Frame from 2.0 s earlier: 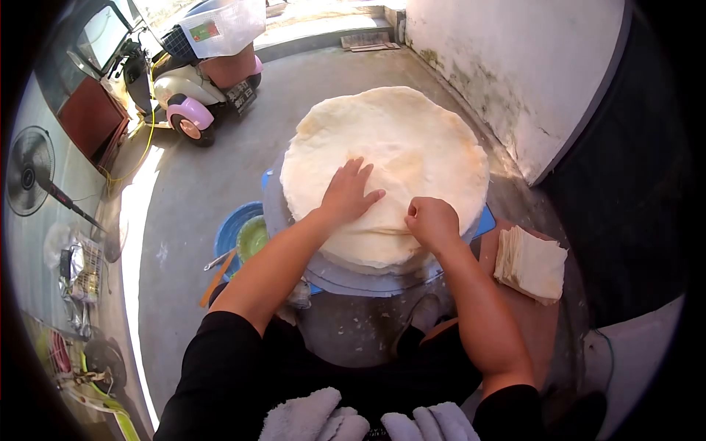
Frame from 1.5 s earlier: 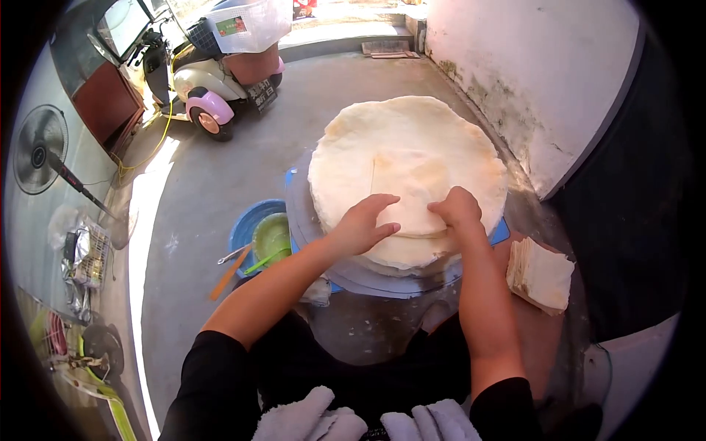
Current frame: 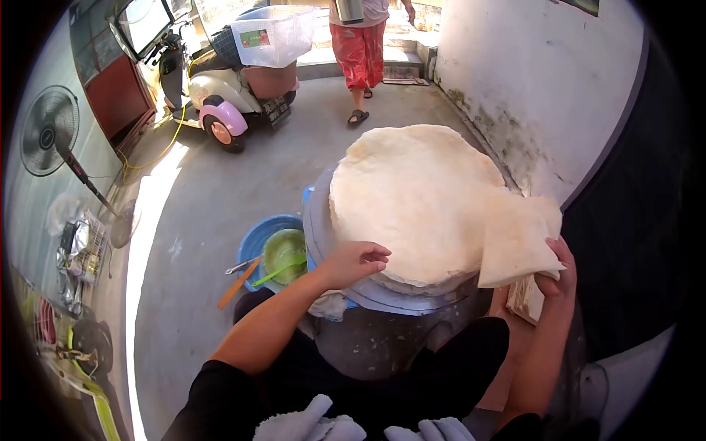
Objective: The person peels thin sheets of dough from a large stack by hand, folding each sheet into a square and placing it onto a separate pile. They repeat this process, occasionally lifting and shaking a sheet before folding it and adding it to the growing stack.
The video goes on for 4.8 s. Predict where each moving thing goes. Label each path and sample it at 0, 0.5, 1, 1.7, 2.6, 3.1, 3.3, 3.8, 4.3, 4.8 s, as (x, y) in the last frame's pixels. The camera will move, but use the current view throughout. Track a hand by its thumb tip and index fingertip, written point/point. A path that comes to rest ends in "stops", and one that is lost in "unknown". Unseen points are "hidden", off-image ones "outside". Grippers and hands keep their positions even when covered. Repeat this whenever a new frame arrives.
thin dough sheet: (518, 239) (563, 301) (557, 300) (574, 322) (550, 294) (549, 293) (548, 294) (549, 298) hidden hidden
left hand: (384, 266)/(387, 255) (388, 265)/(391, 256) (388, 266)/(393, 255) (387, 270)/(393, 257) (392, 259)/(395, 248) (391, 260)/(393, 250) (390, 260)/(393, 249) (389, 259)/(392, 247) (390, 270)/(396, 256) (381, 282)/(390, 266)
right hand: (550, 239)/(540, 221) (590, 310)/(586, 299) (584, 310)/(579, 300) (586, 321)/(586, 316) (536, 307)/(540, 305) (533, 308)/(537, 305) (544, 311)/(545, 312) (555, 321)/(561, 321) (504, 191)/(504, 183) (491, 173)/(492, 173)

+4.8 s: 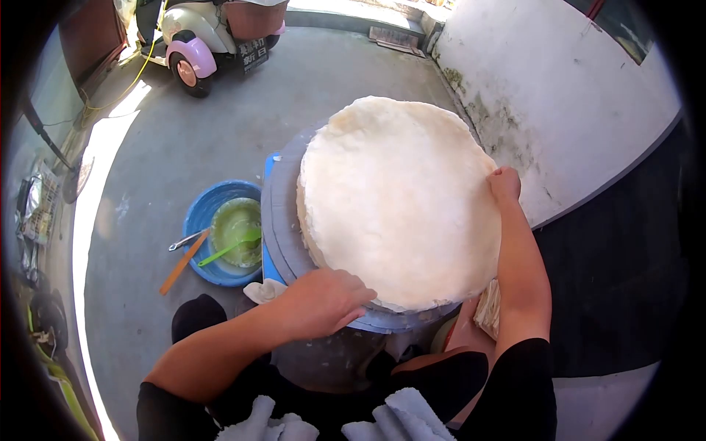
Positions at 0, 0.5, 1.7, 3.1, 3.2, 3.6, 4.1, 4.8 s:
thin dough sheet: (399, 203) (401, 201) (410, 198) (501, 223) (503, 204) (482, 133) (467, 74) (446, 191)
left hand: (358, 314)/(371, 295) (359, 321)/(365, 306) (344, 261)/(350, 223) outside outside outside outside (494, 114)/(455, 2)
right hand: (492, 179)/(493, 180) (492, 173)/(494, 175) (401, 269)/(380, 245) unknown

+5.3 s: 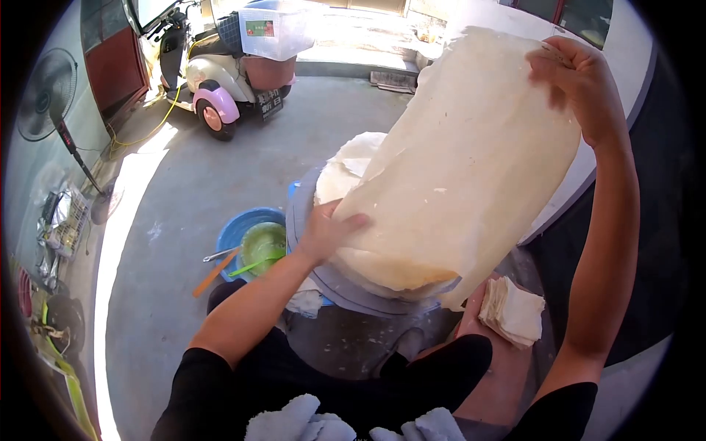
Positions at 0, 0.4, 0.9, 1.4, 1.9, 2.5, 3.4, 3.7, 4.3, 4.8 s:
thin dough sheet: (463, 165) (427, 128) (407, 216) (405, 215) (398, 221) (398, 220) (420, 162) (408, 171) (412, 226) (392, 226)
left hand: (367, 216)/(366, 207) (341, 49)/(334, 45) (312, 251)/(322, 244) (313, 228)/(318, 210) (322, 211)/(324, 185) (306, 242)/(299, 220) (306, 83)/(303, 91) (295, 157)/(296, 160) (345, 224)/(345, 201) (443, 298)/(442, 264)
right hand: (533, 57)/(530, 61) (558, 85)/(557, 86) (504, 248)/(511, 245) (509, 247)/(510, 242) (481, 229)/(483, 222) (486, 257)/(489, 253) (551, 147)/(550, 151) (527, 218)/(527, 222) (497, 260)/(498, 261) (444, 225)/(442, 224)

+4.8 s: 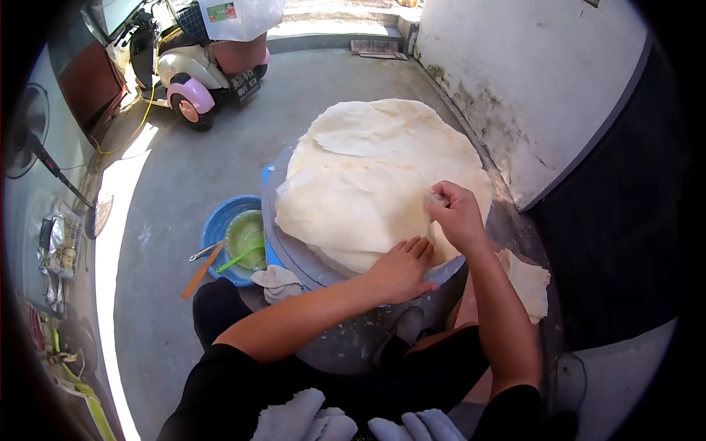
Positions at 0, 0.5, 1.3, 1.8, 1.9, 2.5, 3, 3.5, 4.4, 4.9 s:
thin dough sheet: (370, 207) (352, 208) (347, 214) (390, 215) (393, 207) (393, 207) (390, 212) (386, 216) (557, 287) (530, 283)
left hand: (435, 285)/(432, 246) (414, 278)/(411, 245) (284, 219)/(289, 220) (381, 207)/(372, 200) (410, 226)/(403, 219) (403, 252)/(407, 224) (361, 263)/(373, 231) (333, 243)/(338, 223) (339, 242)/(348, 230) (338, 232)/(346, 221)
right hand: (429, 203)/(427, 201) (398, 197)/(409, 185) (374, 247)/(386, 210) (341, 280)/(353, 243) (337, 287)/(346, 253) (425, 219)/(439, 215) (411, 223)/(425, 219) (411, 217)/(422, 210) (574, 283)/(574, 280) (513, 293)/(515, 291)

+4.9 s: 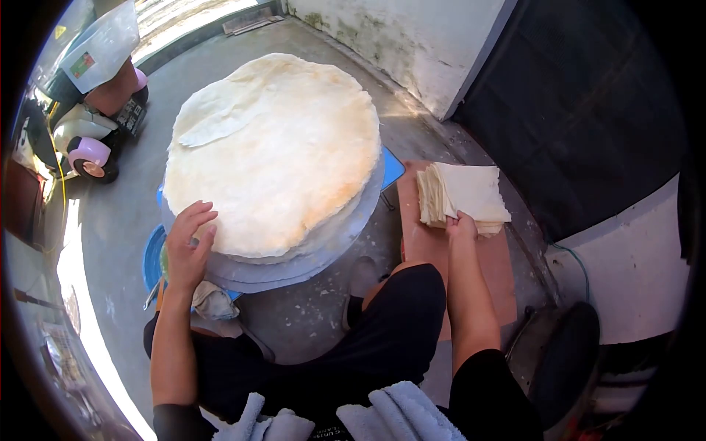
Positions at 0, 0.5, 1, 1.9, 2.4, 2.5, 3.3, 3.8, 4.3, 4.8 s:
thin dough sheet: (472, 193) (453, 203) stops
thin dough sheet: (272, 155) (272, 155) (272, 155) (264, 149) (262, 154) (262, 151) (250, 75) (253, 123) (259, 137) (266, 196)
left hand: (211, 230)/(212, 215) (208, 237)/(208, 220) (222, 254)/(222, 239) (197, 228)/(178, 192) (217, 248)/(217, 234) (209, 251)/(209, 234) unknown
right hand: (460, 208)/(462, 205) (461, 227)/(459, 226) (271, 125)/(273, 123) (228, 169)/(226, 171) (306, 230)/(278, 187) (337, 210)/(326, 148) (515, 29)/outside outside (405, 66)/(396, 68) (360, 164)/(364, 167)

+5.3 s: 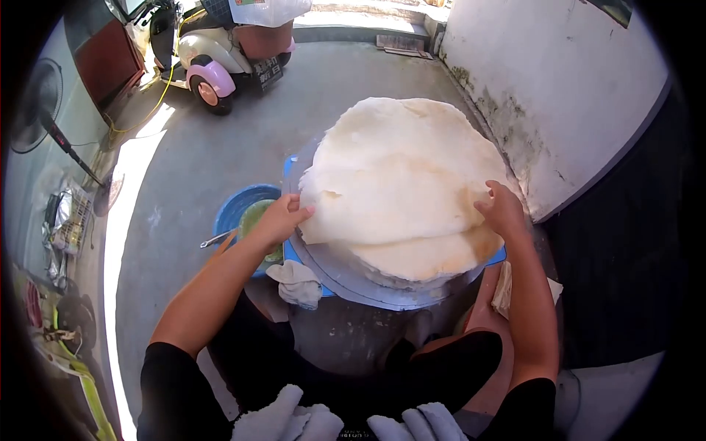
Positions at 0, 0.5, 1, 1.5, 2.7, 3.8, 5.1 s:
thin dough sheet: (395, 202) (402, 199) (399, 193) (410, 209) (381, 217) (416, 216) (551, 340)
left hand: (310, 208)/(303, 197) (318, 219)/(319, 216) (305, 203)/(301, 192) (431, 269)/(437, 230) (323, 237)/(327, 237) (420, 213)/(403, 176) (356, 227)/(363, 203)
right hand: (477, 206)/(489, 184) (494, 205)/(505, 207) (512, 209)/(517, 202) (518, 225)/(519, 224) (404, 240)/(417, 209) (451, 228)/(463, 227) (571, 347)/(573, 330)

